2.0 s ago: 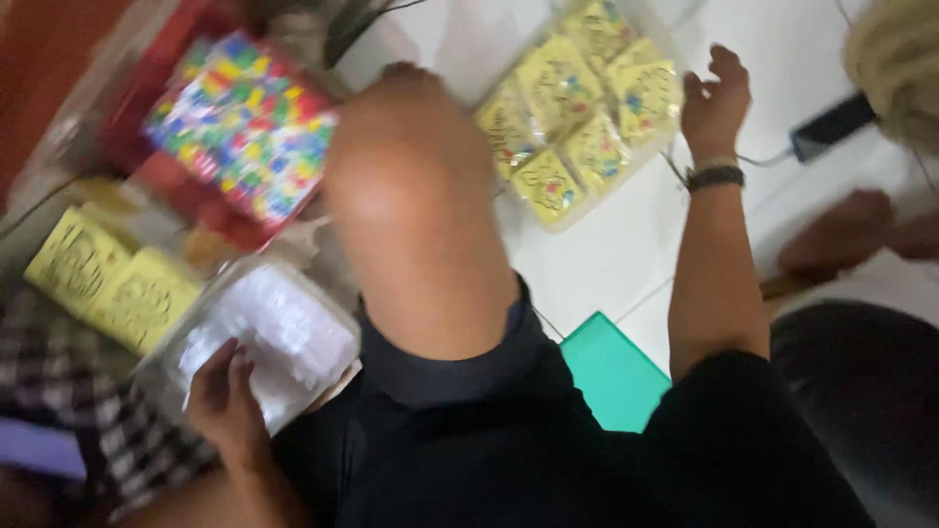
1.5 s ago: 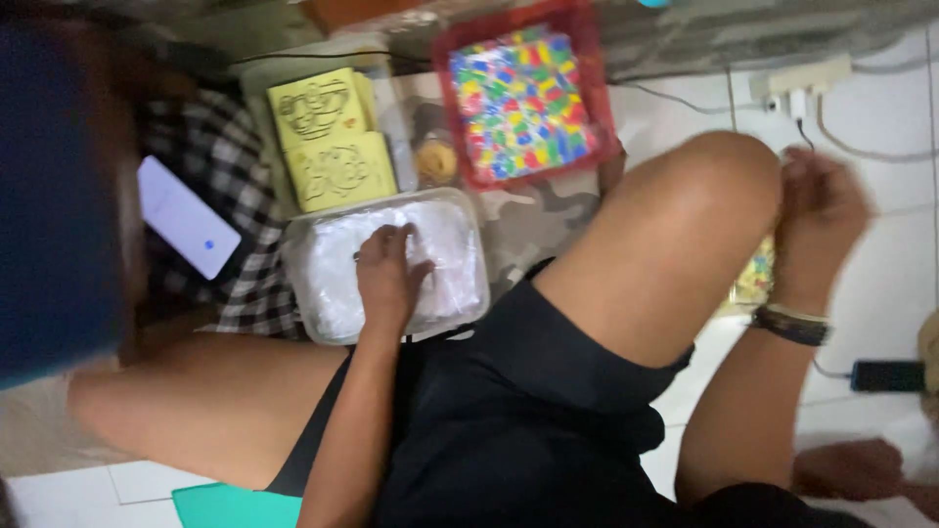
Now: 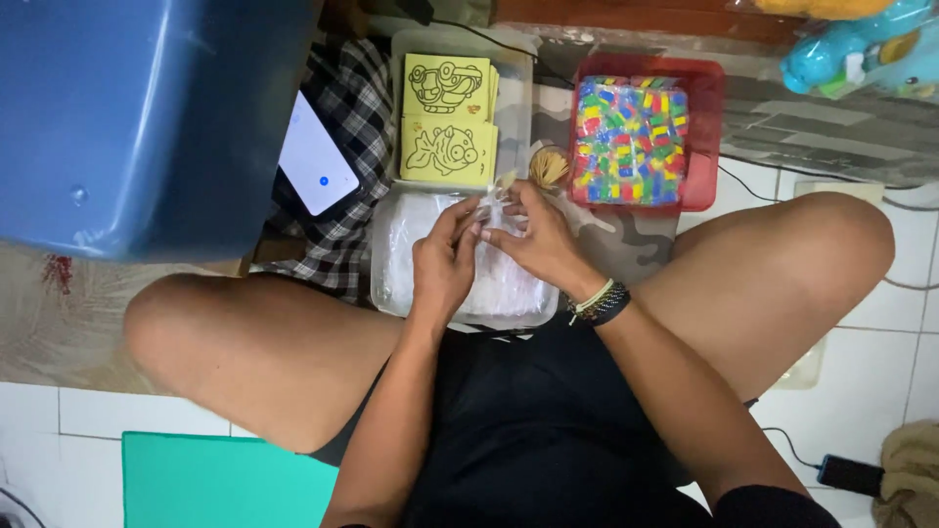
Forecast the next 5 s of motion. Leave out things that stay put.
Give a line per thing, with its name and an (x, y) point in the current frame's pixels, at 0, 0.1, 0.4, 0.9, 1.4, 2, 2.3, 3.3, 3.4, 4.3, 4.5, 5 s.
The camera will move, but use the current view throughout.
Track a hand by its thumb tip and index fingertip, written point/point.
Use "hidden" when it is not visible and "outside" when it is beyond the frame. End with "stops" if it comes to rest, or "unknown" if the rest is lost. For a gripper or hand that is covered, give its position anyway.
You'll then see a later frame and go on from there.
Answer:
small clear plastic bag: (493, 208) (495, 206) (489, 202) (533, 185) (516, 217) (498, 232) (503, 231) (496, 236) (496, 236) (502, 237) (506, 235) (487, 218)
left hand: (472, 228)/(474, 199) (468, 227)/(474, 201) (461, 223)/(466, 204) (453, 229)/(456, 207) (498, 233)/(445, 164) (504, 251)/(504, 228) (502, 236)/(506, 224) (491, 232)/(490, 219) (495, 235)/(494, 220) (504, 238)/(503, 223) (511, 242)/(508, 222) (481, 228)/(486, 211)
right hand: (486, 237)/(504, 188) (484, 237)/(506, 188) (499, 216)/(503, 207) (538, 188)/(542, 181) (543, 232)/(539, 231) (517, 215)/(514, 208) (519, 211)/(519, 164) (507, 229)/(499, 209) (507, 226)/(500, 212) (507, 225)/(504, 218) (510, 222)/(507, 214) (507, 209)/(503, 192)

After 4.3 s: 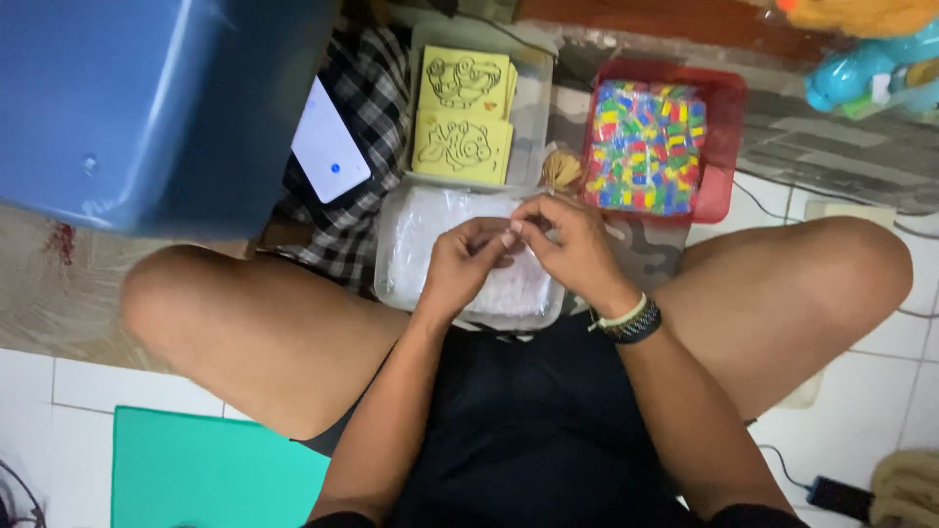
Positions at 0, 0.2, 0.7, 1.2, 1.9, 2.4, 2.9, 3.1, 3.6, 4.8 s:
small clear plastic bag: (509, 239) (513, 238) (495, 219) (423, 200) (421, 199) (422, 196) (446, 197) (471, 207) (507, 227) (512, 230)
yellow fish picture card: (461, 147) (461, 147) (461, 147) (461, 147) (461, 147) (441, 148) (542, 146) (547, 150) (524, 161) (537, 158)
left hand: (511, 240)/(510, 225) (518, 245)/(515, 224) (488, 229)/(493, 212) (416, 196)/(419, 185) (424, 198)/(426, 186) (424, 200)/(428, 187) (444, 206)/(449, 192) (467, 215)/(470, 206) (490, 242)/(496, 230) (495, 243)/(501, 228)
right hand: (516, 228)/(513, 220) (519, 224)/(516, 217) (516, 212)/(513, 194) (459, 154)/(460, 114) (455, 172)/(465, 122) (462, 155)/(450, 123) (563, 131)/(571, 124) (590, 136)/(594, 133) (573, 145)/(580, 140) (578, 129)/(586, 133)

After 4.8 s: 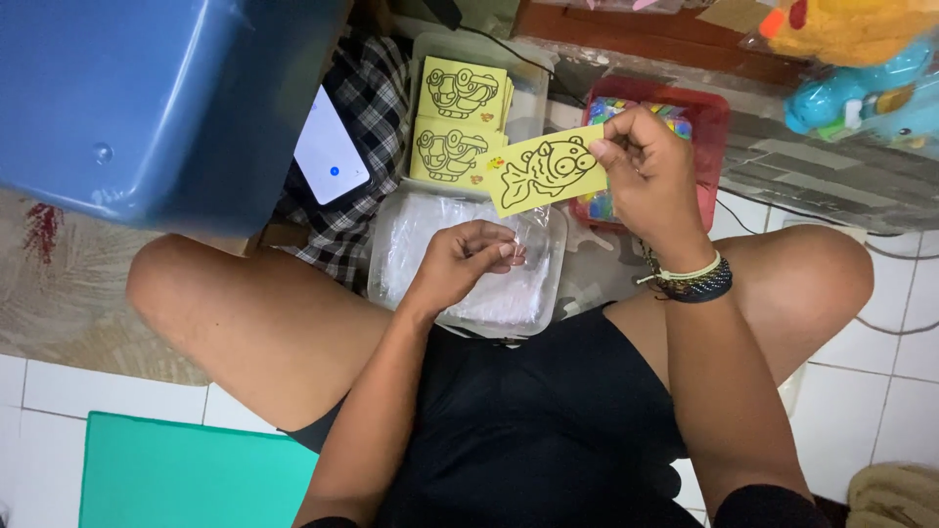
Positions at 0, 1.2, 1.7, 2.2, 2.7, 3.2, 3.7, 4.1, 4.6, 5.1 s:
small clear plastic bag: (524, 238) (517, 232) (515, 227) (515, 222) (522, 219) (526, 216) (505, 250) (498, 248) (490, 248) (478, 230)
yellow fish picture card: (547, 170) (523, 200) (517, 196) (518, 198) (523, 213) (529, 211) (505, 253) (498, 251) (490, 255) (480, 243)
left hand: (507, 249)/(512, 235) (507, 246)/(506, 236) (506, 244)/(505, 235) (507, 241)/(504, 232) (501, 240)/(498, 235) (503, 239)/(503, 232) (504, 242)/(500, 241) (495, 233)/(492, 229) (487, 225)/(488, 213) (467, 211)/(463, 203)
right hand: (594, 142)/(601, 146) (557, 167)/(557, 167) (553, 172)/(551, 171) (556, 178)/(558, 177) (556, 180)/(553, 186) (559, 175)/(552, 180) (505, 221)/(504, 213) (508, 231)/(501, 220) (521, 220)/(508, 205) (526, 246)/(506, 197)

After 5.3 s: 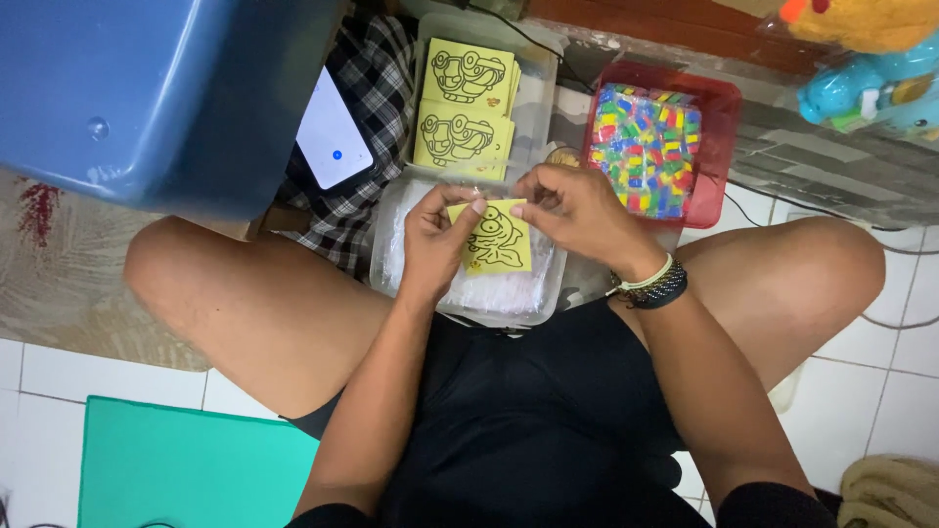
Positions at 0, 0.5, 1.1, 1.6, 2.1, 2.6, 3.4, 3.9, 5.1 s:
small clear plastic bag: (490, 226) (505, 234) (516, 232) (496, 225) (473, 207) (472, 217) (465, 221) (494, 235) (499, 248)
yellow fish picture card: (491, 236) (504, 242) (515, 238) (496, 238) (474, 221) (472, 226) (466, 233) (494, 241) (499, 260)
strip of multicolored sand sachets: hidden hidden hidden hidden hidden hidden hidden (544, 178) (522, 214)
left hand: (488, 207)/(481, 197) (486, 209)/(485, 198) (497, 218)/(493, 202) (484, 217)/(480, 184) (457, 207)/(427, 156) (454, 204)/(458, 182) (454, 208)/(455, 192) (486, 222)/(485, 206) (497, 235)/(501, 215)
right hand: (523, 216)/(519, 198) (521, 210)/(518, 208) (541, 186)/(542, 190) (524, 187)/(521, 188) (644, 141)/(633, 134) (592, 194)/(619, 176) (660, 160)/(664, 158) (539, 183)/(547, 171) (534, 210)/(534, 204)

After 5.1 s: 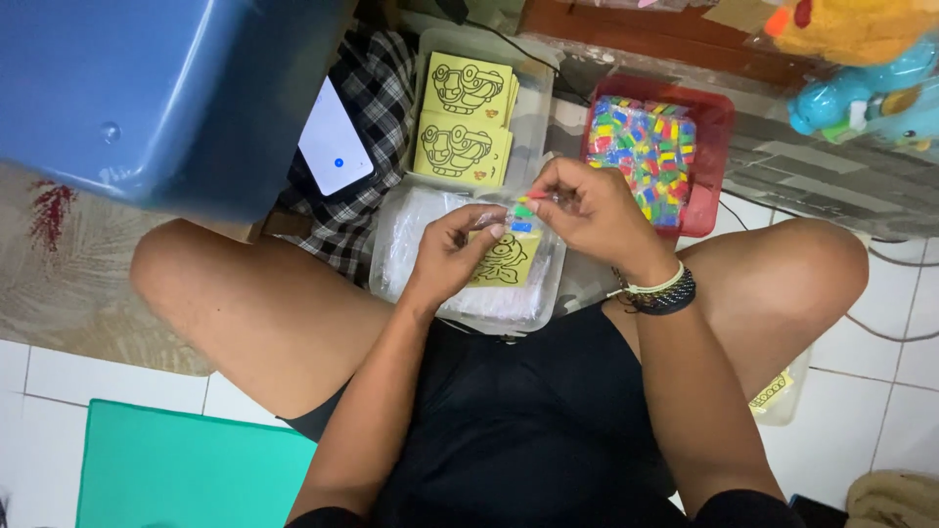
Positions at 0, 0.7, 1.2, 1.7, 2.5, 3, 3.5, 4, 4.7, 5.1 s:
small clear plastic bag: (502, 246) (500, 250) (499, 254) (500, 251) (504, 233) (500, 228) (494, 212) (503, 216) (513, 209) (515, 210)
yellow fish picture card: (502, 258) (499, 260) (499, 263) (500, 258) (504, 239) (500, 235) (494, 223) (503, 226) (511, 224) (514, 223)
strip of multicolored sand sachets: (525, 211) (513, 214) (516, 224) (506, 231) (514, 213) (501, 245) (491, 241) (500, 240) (511, 239) (512, 238)
left hand: (500, 233)/(504, 214) (502, 235)/(506, 224) (504, 238)/(506, 223) (497, 229)/(502, 215) (491, 227)/(501, 223) (491, 223)/(501, 220) (479, 213)/(488, 210) (483, 217)/(490, 217) (485, 218)/(448, 163) (493, 224)/(487, 194)
right hand: (538, 208)/(537, 202) (528, 210)/(526, 207) (525, 224)/(526, 221) (516, 228)/(513, 226) (518, 210)/(528, 214) (514, 214)/(521, 193) (524, 185)/(557, 120) (529, 187)/(527, 188) (537, 173)/(535, 181) (538, 170)/(538, 177)

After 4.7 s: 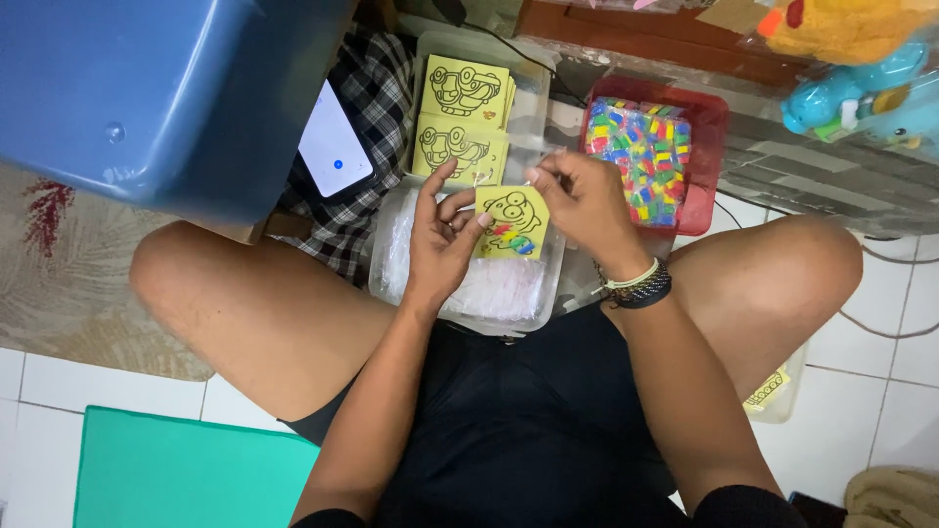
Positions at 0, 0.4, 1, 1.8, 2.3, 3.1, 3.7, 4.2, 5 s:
small clear plastic bag: (512, 208) (514, 209) (501, 213) (499, 217) (500, 217) (497, 224) (491, 214) (494, 201) (751, 219)
yellow fish picture card: (511, 223) (513, 222) (501, 225) (499, 224) (500, 226) (497, 226) (491, 214) (494, 201) (751, 219)
strip of multicolored sand sachets: (511, 238) (512, 237) (504, 244) (503, 240) (505, 242) (499, 237) (498, 232) (502, 221) (764, 204)
left hand: (485, 217)/(447, 163) (492, 223)/(486, 193) (474, 212)/(467, 176) (474, 211)/(465, 179) (476, 210)/(469, 181) (468, 207)/(463, 197) (461, 201)/(458, 201) (460, 203)/(454, 206) (506, 258)/(505, 255)
right hand: (535, 172)/(534, 180) (537, 169)/(537, 176) (527, 176)/(542, 112) (516, 195)/(504, 173) (518, 197)/(509, 180) (513, 193)/(519, 187) (515, 196)/(512, 184) (515, 177)/(520, 177) (780, 172)/(798, 170)

